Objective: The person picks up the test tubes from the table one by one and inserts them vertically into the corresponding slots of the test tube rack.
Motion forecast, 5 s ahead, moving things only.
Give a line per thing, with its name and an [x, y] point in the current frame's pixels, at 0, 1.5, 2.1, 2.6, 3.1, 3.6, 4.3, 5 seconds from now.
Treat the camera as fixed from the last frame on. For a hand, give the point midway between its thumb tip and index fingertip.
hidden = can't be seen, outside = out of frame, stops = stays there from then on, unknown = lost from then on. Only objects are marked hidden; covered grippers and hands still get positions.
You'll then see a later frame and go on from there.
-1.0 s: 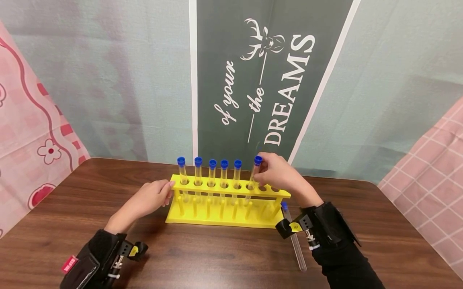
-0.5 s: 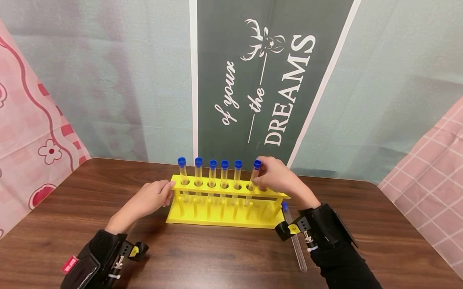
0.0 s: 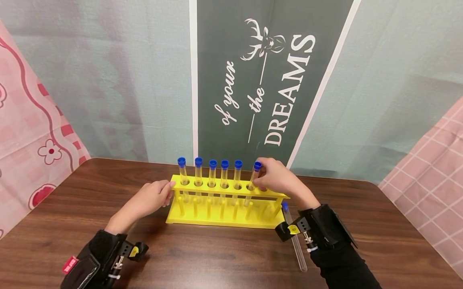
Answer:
right hand: [260, 182] [262, 184] [266, 185] [271, 191] [279, 196] [286, 201] [294, 206] [300, 212]

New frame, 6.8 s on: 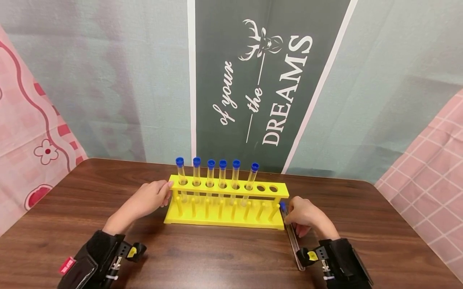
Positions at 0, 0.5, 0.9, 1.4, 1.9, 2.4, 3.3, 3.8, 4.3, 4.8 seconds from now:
clear test tube with blue cap: [292, 236] [293, 235] [293, 235] [293, 234] [295, 232] [298, 228] [299, 222] [297, 219] [289, 217] [281, 215]
right hand: [294, 223] [293, 225] [294, 225] [294, 223] [296, 220] [299, 216] [301, 211] [300, 209] [292, 210] [286, 209]

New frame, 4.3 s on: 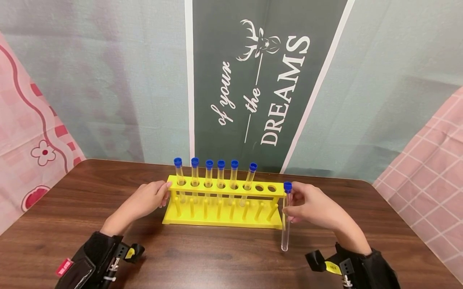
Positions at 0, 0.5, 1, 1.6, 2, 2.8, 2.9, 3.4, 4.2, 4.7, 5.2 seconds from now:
clear test tube with blue cap: [287, 217] [279, 215] [277, 214] [274, 215] [273, 216] [273, 213] [273, 212] [274, 210] [274, 206] [275, 198] [277, 188]
right hand: [290, 210] [284, 209] [283, 210] [282, 212] [281, 213] [278, 213] [278, 213] [278, 210] [279, 206] [280, 197] [283, 185]

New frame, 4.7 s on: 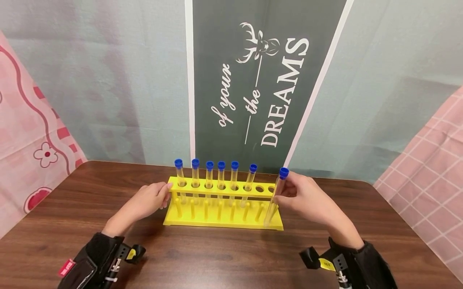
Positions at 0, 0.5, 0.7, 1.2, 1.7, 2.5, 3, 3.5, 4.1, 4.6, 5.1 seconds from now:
clear test tube with blue cap: [275, 198] [277, 188] [278, 183] [277, 173] [276, 168] [272, 169] [268, 173] [263, 181] [262, 186] stops
right hand: [280, 198] [283, 185] [284, 181] [284, 170] [284, 166] [278, 166] [275, 170] [271, 178] [270, 182] stops

